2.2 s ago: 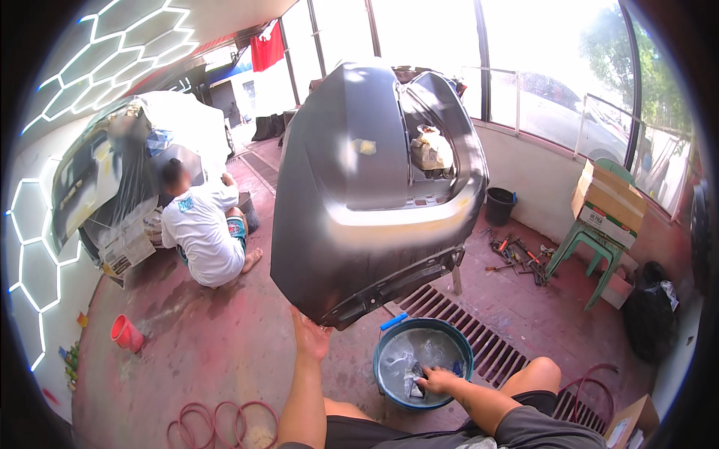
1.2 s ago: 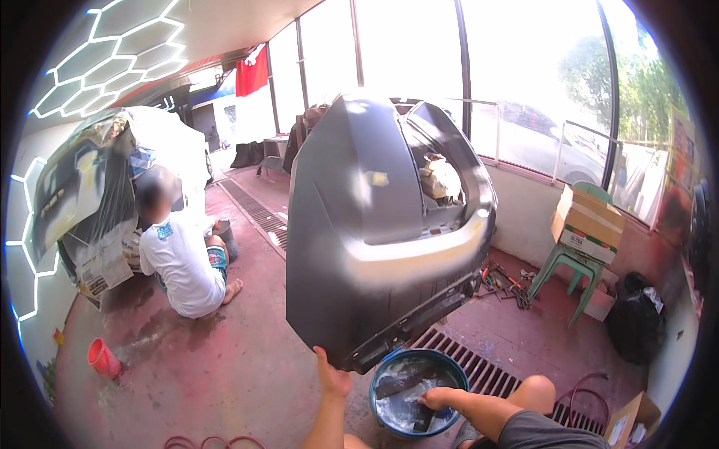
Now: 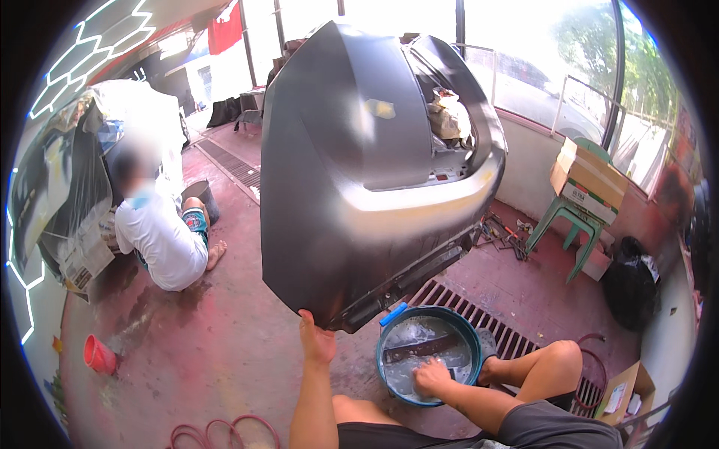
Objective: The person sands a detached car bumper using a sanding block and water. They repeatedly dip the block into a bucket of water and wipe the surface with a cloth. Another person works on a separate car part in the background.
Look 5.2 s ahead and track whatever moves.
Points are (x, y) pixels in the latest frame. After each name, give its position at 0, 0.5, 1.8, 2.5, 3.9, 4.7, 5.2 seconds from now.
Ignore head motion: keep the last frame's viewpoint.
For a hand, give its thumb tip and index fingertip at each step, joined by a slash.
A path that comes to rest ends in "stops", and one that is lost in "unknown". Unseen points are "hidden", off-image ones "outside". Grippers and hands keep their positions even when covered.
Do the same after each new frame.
dark gray car bumper: (376, 180) (371, 183) (346, 216) (356, 209) (368, 173) stops
small sanding block with sandpaper: hidden hidden hidden hidden (432, 366) (406, 143) (392, 127)
left hand: (296, 313)/(316, 291) (297, 318)/(316, 296) (316, 299)/(340, 287) (318, 307)/(341, 296) (287, 318)/(303, 296) (298, 324)/(319, 299) (298, 323)/(319, 298)
right hand: (417, 379)/(418, 375) (409, 400)/(404, 401) (414, 338)/(412, 338) (414, 348)/(409, 346) (425, 370)/(429, 367) (418, 174)/(397, 130) (396, 150)/(382, 108)

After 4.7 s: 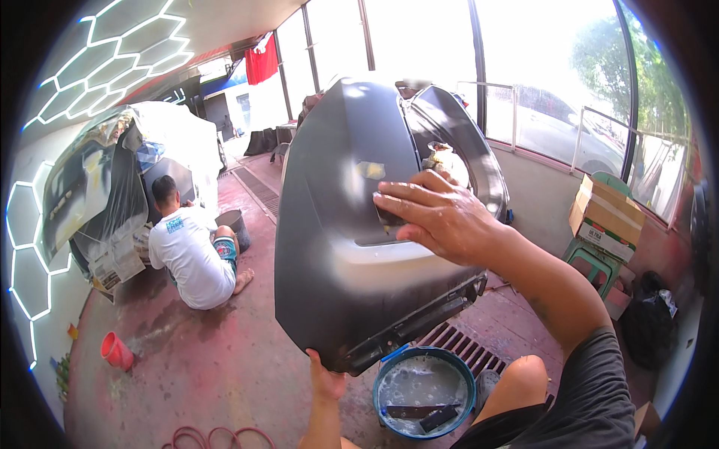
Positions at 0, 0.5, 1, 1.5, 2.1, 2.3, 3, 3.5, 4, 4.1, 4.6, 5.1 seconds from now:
small sanding block with sandpaper: (391, 209) (388, 189) (387, 166) (377, 192) (378, 209) (376, 157) (382, 180) (380, 191) (379, 170) (380, 213) (396, 167) (367, 217)
right hand: (399, 237)/(385, 196) (391, 210)/(380, 171) (387, 197)/(380, 167) (382, 203)/(370, 170) (380, 215)/(367, 184) (375, 189)/(366, 160) (388, 203)/(379, 174) (384, 202)/(374, 171) (379, 197)/(373, 165) (384, 221)/(376, 189) (389, 201)/(387, 168) (370, 225)/(361, 193)

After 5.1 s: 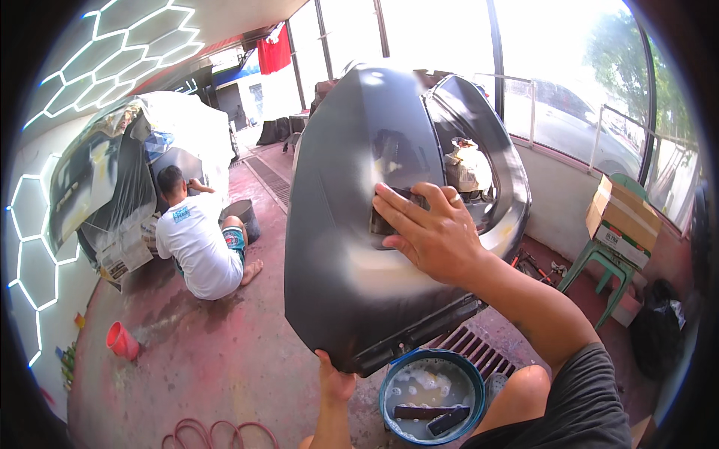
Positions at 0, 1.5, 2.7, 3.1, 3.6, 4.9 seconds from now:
small sanding block with sandpaper: (385, 214) (384, 169) (405, 190) (388, 217) (379, 204) (374, 183)
right hand: (388, 223)/(379, 187) (388, 193)/(380, 157) (407, 204)/(397, 172) (395, 230)/(378, 195) (384, 219)/(367, 183) (384, 213)/(367, 173)

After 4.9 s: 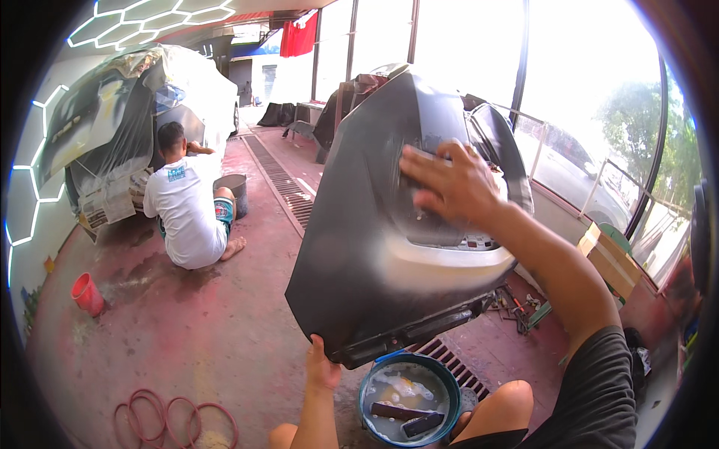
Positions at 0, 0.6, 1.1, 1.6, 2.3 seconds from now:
small sanding block with sandpaper: (413, 180) (427, 150) (418, 198) (429, 198) (437, 163)
right hand: (417, 210)/(408, 169) (421, 184)/(417, 147) (424, 220)/(415, 180) (438, 229)/(422, 195) (437, 200)/(424, 169)

